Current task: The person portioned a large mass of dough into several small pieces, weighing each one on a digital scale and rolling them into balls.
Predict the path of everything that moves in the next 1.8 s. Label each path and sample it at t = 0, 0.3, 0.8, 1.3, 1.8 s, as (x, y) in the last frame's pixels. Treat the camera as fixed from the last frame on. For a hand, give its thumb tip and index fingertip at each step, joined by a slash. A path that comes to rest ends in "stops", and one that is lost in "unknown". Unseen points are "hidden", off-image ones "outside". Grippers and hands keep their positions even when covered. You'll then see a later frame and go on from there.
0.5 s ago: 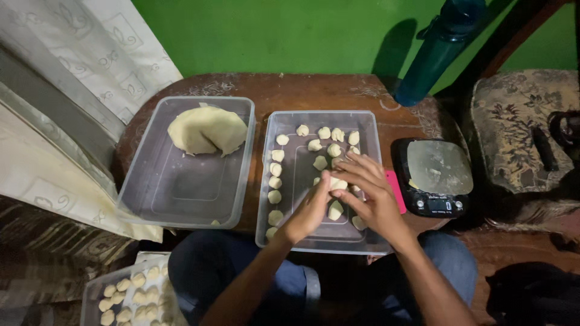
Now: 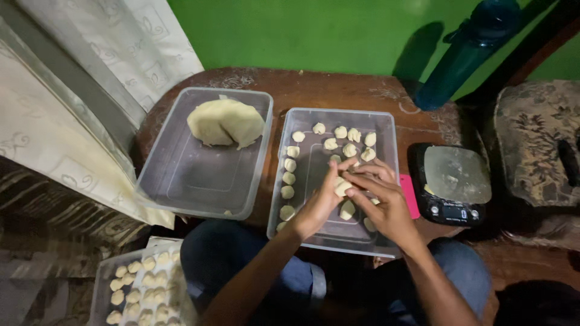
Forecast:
small dough ball: (343, 187) (348, 186) (349, 179) (350, 172) (315, 145)
left hand: (333, 156)/(358, 154) (340, 162)/(361, 155) (356, 176)/(368, 179) (351, 177)/(353, 165) (319, 147)/(321, 137)
right hand: (348, 192)/(345, 175) (345, 196)/(347, 174) (358, 185)/(348, 169) (349, 181)/(351, 166) (332, 157)/(330, 140)

